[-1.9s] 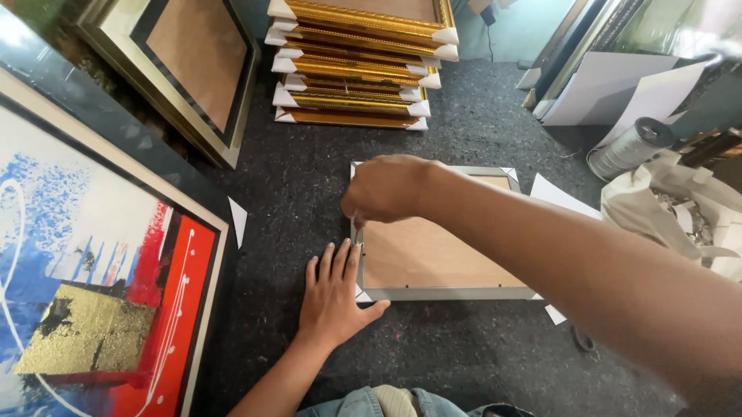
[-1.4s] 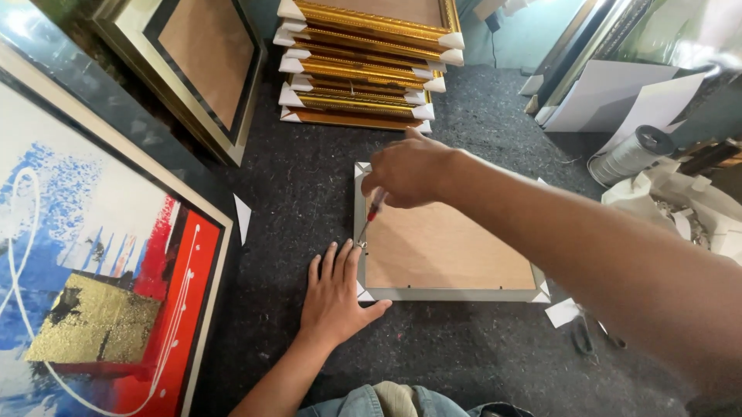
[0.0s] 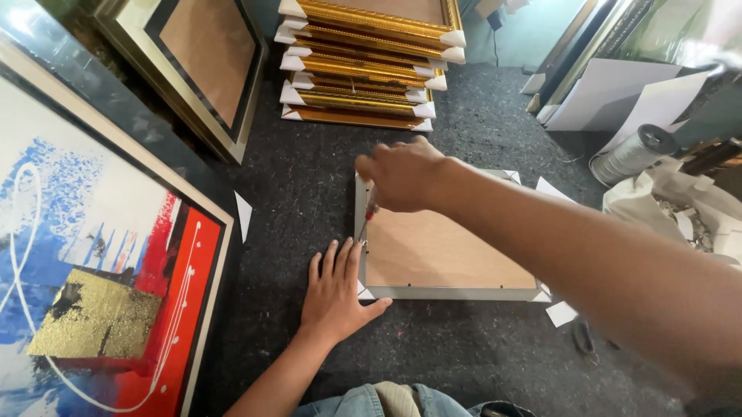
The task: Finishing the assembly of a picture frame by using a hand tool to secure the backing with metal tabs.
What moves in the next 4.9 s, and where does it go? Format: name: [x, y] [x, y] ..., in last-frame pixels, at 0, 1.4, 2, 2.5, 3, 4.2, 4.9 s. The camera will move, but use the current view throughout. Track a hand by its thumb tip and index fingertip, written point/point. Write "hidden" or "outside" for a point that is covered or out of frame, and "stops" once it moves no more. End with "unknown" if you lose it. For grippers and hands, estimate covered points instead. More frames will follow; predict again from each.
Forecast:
screwdriver with clear and red handle: [371, 211] [376, 210] [371, 213] [365, 214] [368, 217] [346, 219] [344, 213]
left hand: [388, 303]/[360, 246] [392, 298]/[363, 240] [393, 299]/[363, 241] [391, 299]/[363, 242] [334, 216]/[337, 208] [351, 201]/[328, 225] [342, 191]/[320, 202]
right hand: [368, 196]/[370, 179] [394, 194]/[373, 194] [385, 193]/[371, 197] [365, 202]/[366, 212] [360, 199]/[373, 220] [430, 259]/[430, 252] [432, 262]/[432, 256]

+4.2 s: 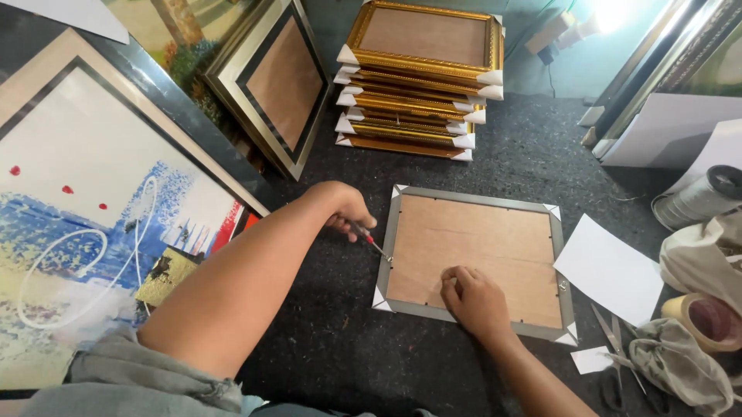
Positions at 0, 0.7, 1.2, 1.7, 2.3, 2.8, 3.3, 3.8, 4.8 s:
screwdriver with clear and red handle: [368, 237] [368, 232] [384, 234] [380, 235] [372, 233] [377, 234] [376, 233] [369, 232] [362, 234]
left hand: [373, 223]/[351, 241] [368, 213]/[349, 221] [374, 220]/[391, 223] [380, 229]/[374, 223] [378, 208]/[357, 222] [381, 230]/[375, 221] [376, 229]/[368, 217] [355, 220]/[349, 212] [364, 198]/[340, 226]

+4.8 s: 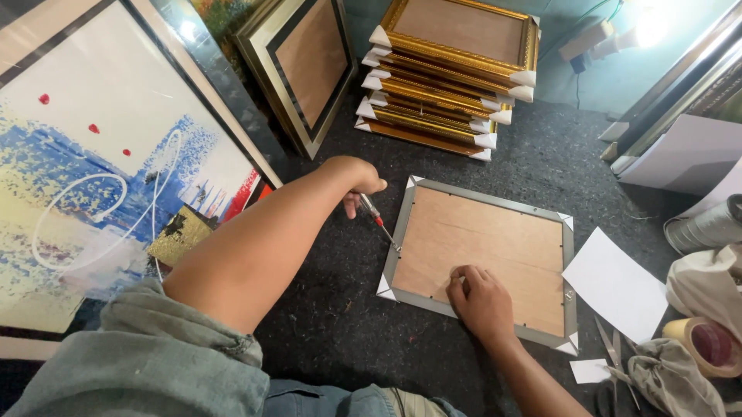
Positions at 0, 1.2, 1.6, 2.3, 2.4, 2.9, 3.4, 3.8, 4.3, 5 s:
screwdriver with clear and red handle: [377, 218] [419, 253] [409, 245] [359, 231] [359, 231] [359, 229] [361, 228] [358, 227] [364, 223] [404, 255]
left hand: [383, 182]/[355, 207] [405, 246]/[401, 244] [392, 231]/[395, 233] [345, 219]/[346, 219] [345, 219]/[345, 218] [343, 217]/[344, 215] [344, 215]/[344, 214] [342, 215]/[341, 215] [352, 211]/[352, 209] [379, 230]/[378, 229]

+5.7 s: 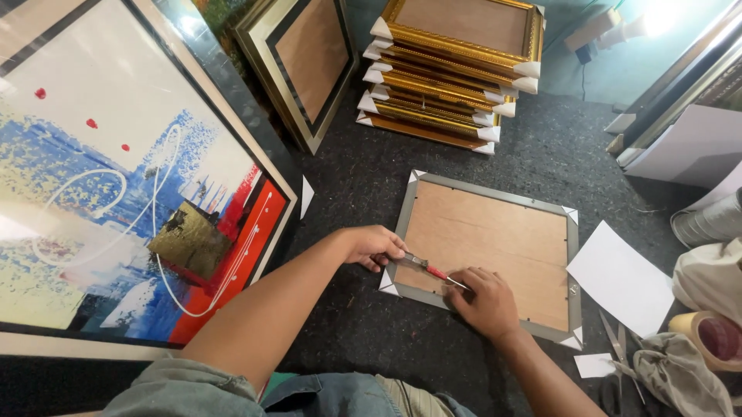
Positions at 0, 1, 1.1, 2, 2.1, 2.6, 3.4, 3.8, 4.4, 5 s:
screwdriver with clear and red handle: [432, 270] [364, 226] [363, 227] [375, 218] [384, 218] [380, 215] [382, 217] [380, 217] [395, 219] [392, 219]
left hand: [404, 254]/[406, 252] [341, 222]/[343, 214] [341, 222]/[343, 214] [358, 210]/[367, 199] [365, 211]/[378, 201] [369, 201]/[364, 198] [377, 205]/[359, 200] [376, 204]/[356, 197] [394, 207]/[385, 206] [401, 193]/[382, 204]
right hand: [446, 289]/[448, 280] [461, 275]/[456, 269] [461, 277]/[456, 272] [460, 276]/[455, 275] [461, 276]/[456, 275] [460, 276]/[456, 276] stops

